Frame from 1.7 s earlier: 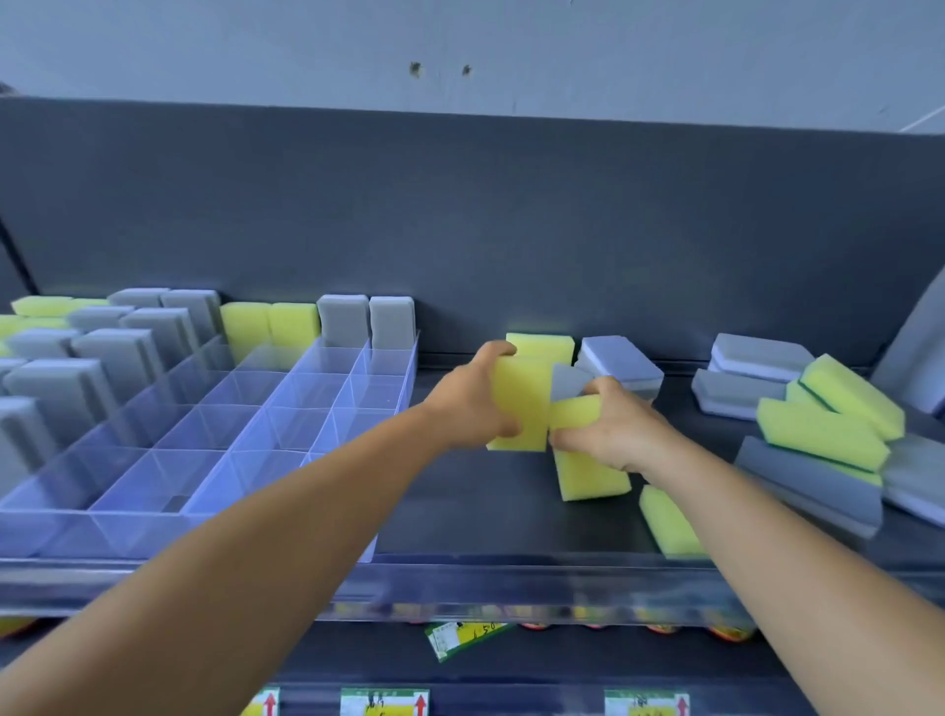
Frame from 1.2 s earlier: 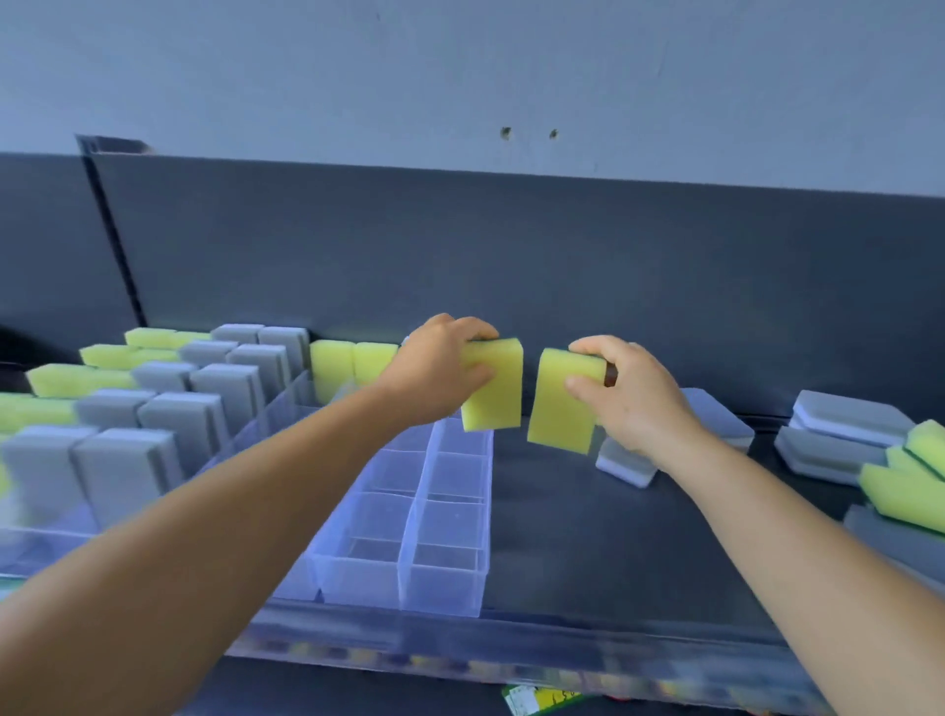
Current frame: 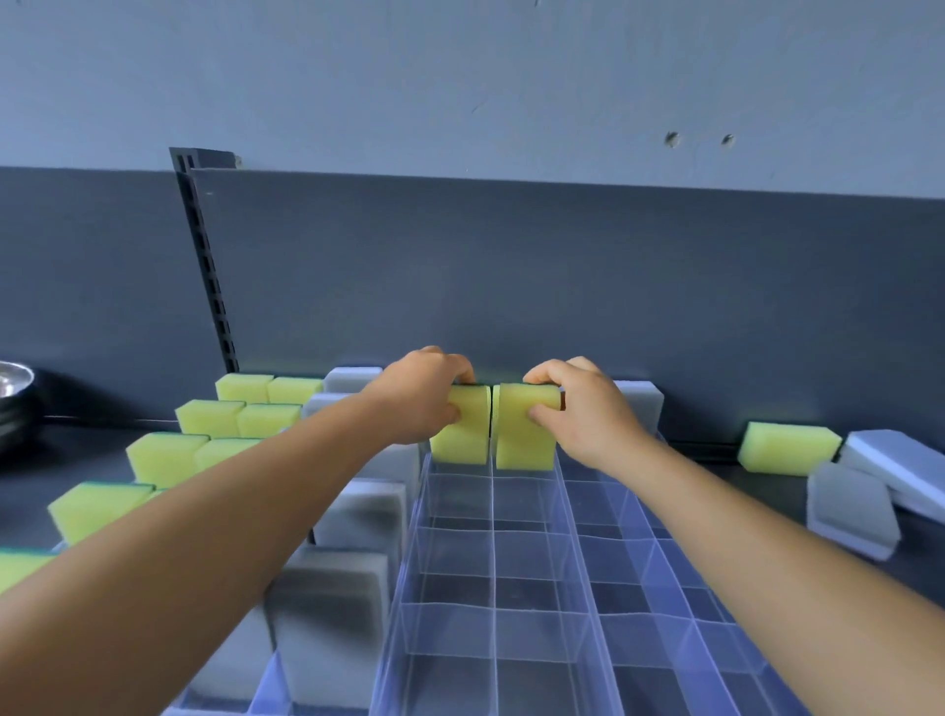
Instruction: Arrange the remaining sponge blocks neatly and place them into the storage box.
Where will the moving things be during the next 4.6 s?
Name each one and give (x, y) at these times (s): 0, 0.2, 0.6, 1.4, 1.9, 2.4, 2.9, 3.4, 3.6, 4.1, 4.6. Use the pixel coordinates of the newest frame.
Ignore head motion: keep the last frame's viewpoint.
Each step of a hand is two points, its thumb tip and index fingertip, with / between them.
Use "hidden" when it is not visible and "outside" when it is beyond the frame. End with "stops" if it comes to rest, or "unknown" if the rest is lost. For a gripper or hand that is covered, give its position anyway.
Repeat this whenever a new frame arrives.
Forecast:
yellow sponge with green backing: (464, 424) (462, 446) (461, 453) (470, 435) stops
yellow sponge with green backing: (526, 427) (522, 432) (519, 452) (505, 433) stops
yellow sponge with green backing: (789, 449) (789, 449) (789, 449) (789, 449) (789, 449) (789, 449) (842, 433) outside outside outside (803, 555)
left hand: (452, 407)/(469, 382) (462, 428)/(468, 397) (466, 439)/(463, 405) (687, 451)/(660, 400) (842, 468)/(813, 427) (783, 446)/(784, 419) (838, 443)/(817, 414) outside outside outside (890, 563)/(847, 480)
right hand: (530, 406)/(522, 381) (526, 410)/(519, 387) (519, 430)/(516, 398) (702, 454)/(703, 386) (938, 487)/(909, 423) (925, 488)/(895, 439) outside/(927, 452) outside outside outside outside/(942, 464)

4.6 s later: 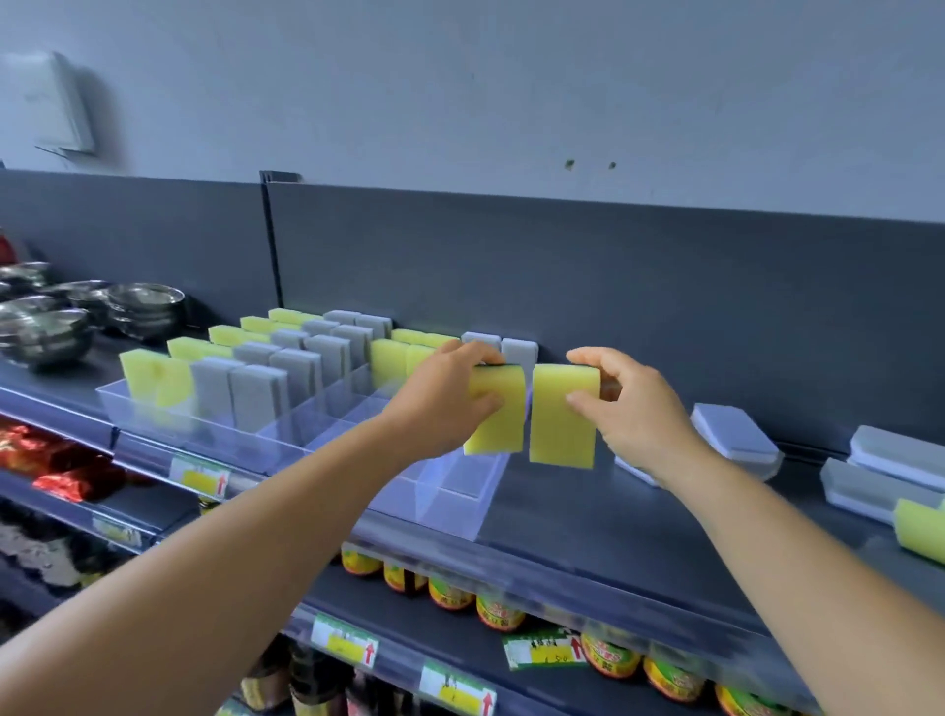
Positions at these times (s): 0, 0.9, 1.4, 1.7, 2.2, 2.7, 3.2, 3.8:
yellow sponge with green backing: (496, 409) (360, 356) (368, 381) (367, 382) (366, 368) stops
yellow sponge with green backing: (564, 416) (404, 356) (408, 385) (409, 392) (407, 385) stops
left hand: (495, 393)/(502, 356) (358, 341)/(377, 319) (368, 373)/(380, 351) (367, 377)/(378, 351) (408, 388)/(423, 350) (576, 450)/(582, 402) (886, 533)/(856, 467) outside/(935, 483)
right hand: (569, 394)/(564, 356) (410, 343)/(410, 319) (406, 368)/(408, 351) (405, 378)/(410, 355) (413, 389)/(438, 344) (575, 446)/(610, 394) (898, 536)/(917, 463) outside

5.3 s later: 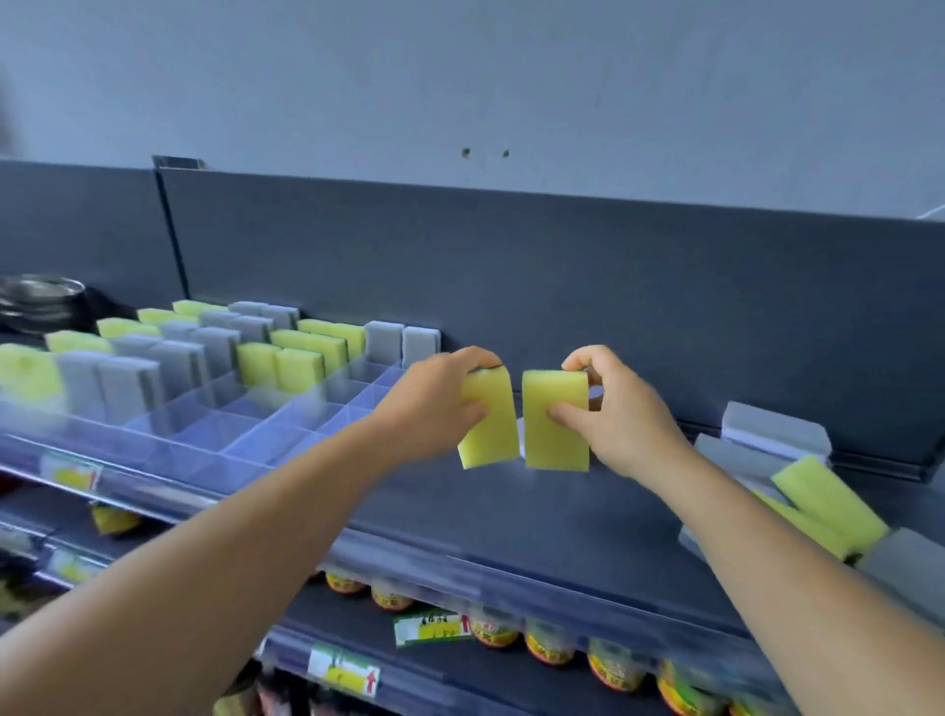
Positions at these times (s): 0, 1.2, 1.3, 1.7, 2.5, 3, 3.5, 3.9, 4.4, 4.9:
yellow sponge with green backing: (489, 418) (209, 354) (213, 363) (228, 392) (225, 382) stops
yellow sponge with green backing: (555, 421) (264, 362) (266, 369) (269, 395) stops
gray sponge block: (540, 432) (540, 432) (540, 432) (540, 432) (540, 432) (540, 432) (540, 432) (553, 428) (549, 366) (498, 379)
gray sponge block: (606, 410) (606, 410) (606, 410) (606, 410) (606, 410) (606, 410) (606, 410) (594, 400) (593, 365) (537, 357)
left hand: (481, 398)/(500, 358) (196, 337)/(226, 317) (202, 346)/(233, 329) (221, 378)/(244, 357) (283, 395)/(307, 356) (440, 424)/(458, 383) (554, 435)/(546, 403) (556, 433)/(546, 407) (548, 385)/(539, 317) (506, 376)/(514, 328)
right hand: (551, 402)/(562, 373) (259, 346)/(264, 319) (257, 355)/(263, 329) (256, 382)/(264, 357) (283, 400)/(326, 350) (449, 429)/(490, 378) (580, 419)/(606, 383) (572, 410)/(610, 386) (581, 382)/(615, 337) (525, 359)/(547, 300)

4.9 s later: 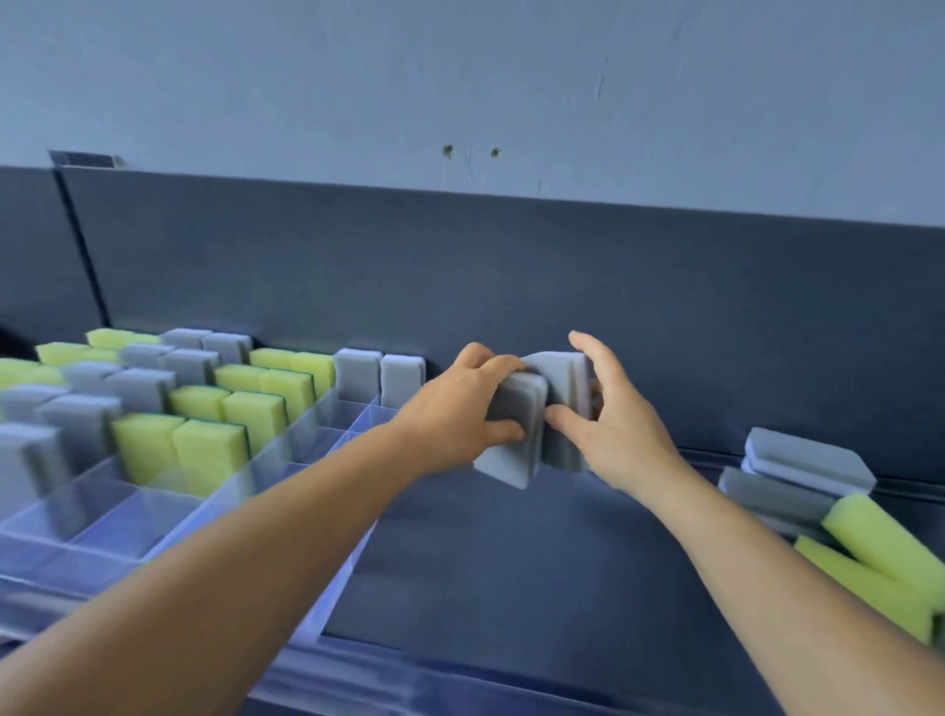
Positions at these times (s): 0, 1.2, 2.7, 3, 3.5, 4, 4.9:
gray sponge block: (512, 428) (334, 387) stops
gray sponge block: (561, 402) (374, 387) (385, 395) stops
gray sponge block: (626, 468) (626, 468) (626, 468) (626, 468) (623, 486) (589, 489) (503, 433)
gray sponge block: (772, 502) (772, 502) (772, 502) (772, 502) (686, 473) (660, 492) (569, 442)
left hand: (523, 425)/(526, 363) (331, 374)/(348, 351) (607, 472)/(612, 416) (664, 499)/(664, 447) (626, 468)/(604, 477) (602, 493)/(563, 447) (502, 423)/(503, 369)
right hand: (548, 405)/(569, 331) (391, 368)/(384, 351) (649, 474)/(661, 411) (754, 503)/(734, 469) (720, 500)/(697, 485) (636, 479)/(668, 465) (572, 421)/(569, 373)

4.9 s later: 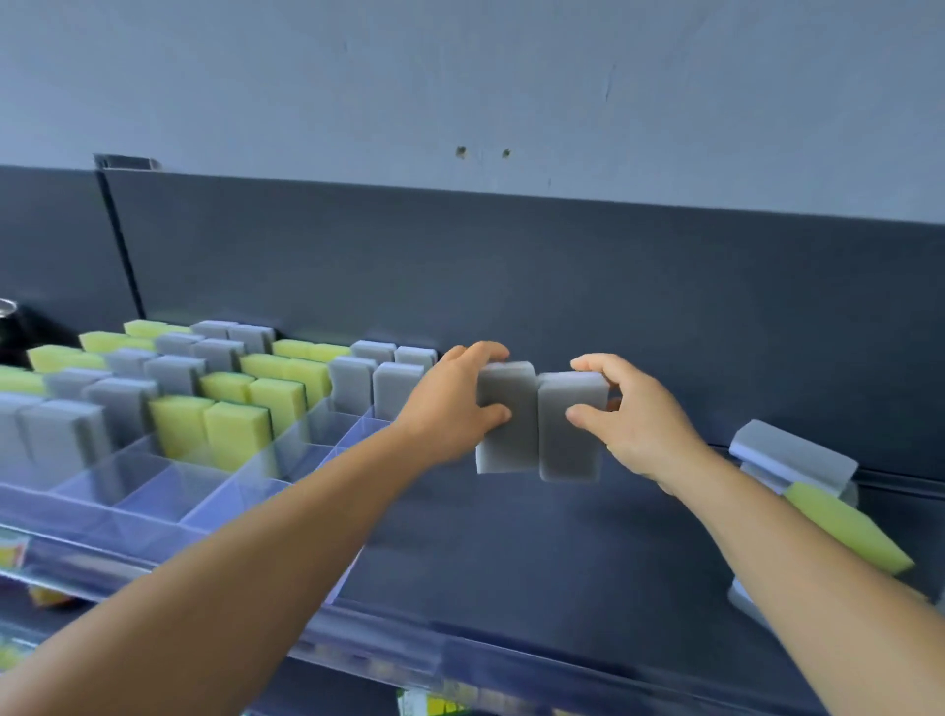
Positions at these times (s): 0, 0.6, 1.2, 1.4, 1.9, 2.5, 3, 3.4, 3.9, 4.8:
gray sponge block: (508, 418) (318, 374) (331, 407) (335, 415) (330, 409) (324, 403) stops
gray sponge block: (570, 427) (339, 376) (352, 399) (363, 412) (377, 412) stops
gray sponge block: (747, 601) (747, 601) (747, 601) (747, 601) (747, 601) (747, 601) (747, 601) (817, 625) (798, 615) (627, 541)
gray sponge block: outside outside outside outside outside outside outside outside (938, 620) (760, 526)
left hand: (507, 408)/(509, 358) (297, 361)/(317, 325) (315, 393)/(337, 363) (319, 407)/(341, 378) (340, 412)/(359, 359) (545, 497)/(545, 440) (844, 638)/(833, 575) (815, 601)/(785, 580) (806, 653)/(815, 565) (663, 504)/(670, 468)
right hand: (573, 407)/(572, 362) (389, 365)/(393, 339) (377, 381)/(383, 359) (379, 402)/(390, 384) (368, 414)/(399, 358) (552, 490)/(594, 420) (855, 587)/(854, 519) (907, 605)/(870, 580) (885, 618)/outside (748, 514)/(773, 444)

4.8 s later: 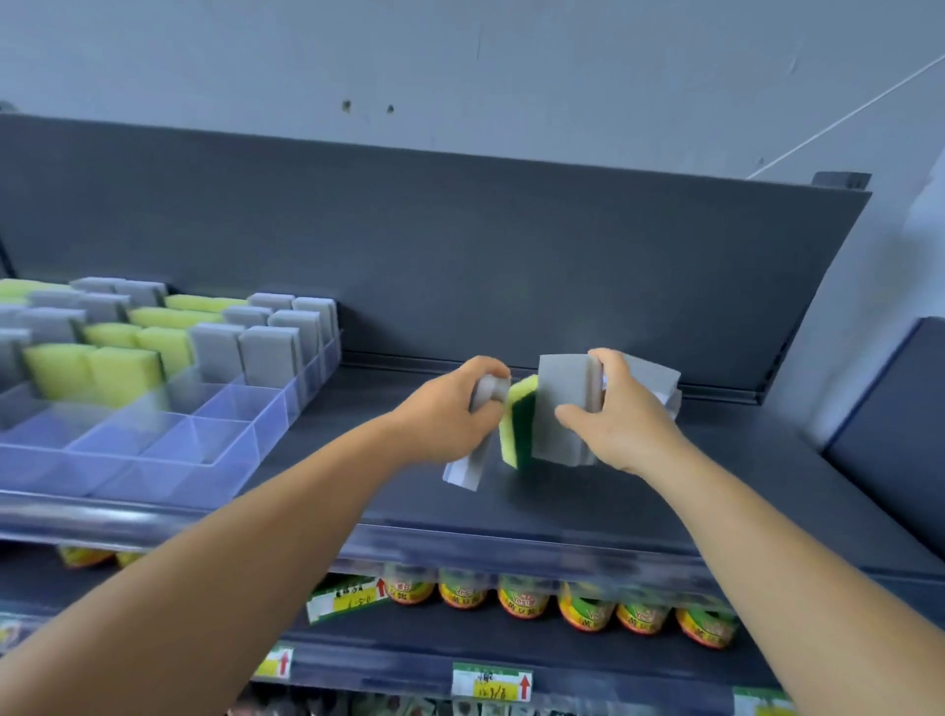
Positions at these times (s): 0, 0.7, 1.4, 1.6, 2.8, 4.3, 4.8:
yellow sponge with green backing: (518, 421) (518, 421) (518, 421) (518, 421) (518, 421) (526, 446) (491, 428)
yellow sponge with green backing: (639, 420) (639, 420) (639, 420) (639, 420) (639, 420) (589, 451) (559, 416)
gray sponge block: (475, 433) (195, 386) (165, 361) (176, 363) (179, 376) stops
gray sponge block: (567, 407) (213, 366) (194, 352) (210, 357) (239, 378) stops
left hand: (498, 399)/(509, 374) (180, 343)/(178, 315) (130, 324)/(166, 302) (152, 328)/(186, 306) (301, 428)/(314, 390) (540, 431)/(527, 372) (501, 402)/(499, 365)
right hand: (563, 402)/(588, 351) (241, 335)/(260, 306) (223, 333)/(221, 299) (236, 340)/(229, 313) (318, 429)/(362, 363) (580, 431)/(586, 402) (551, 395)/(549, 366)

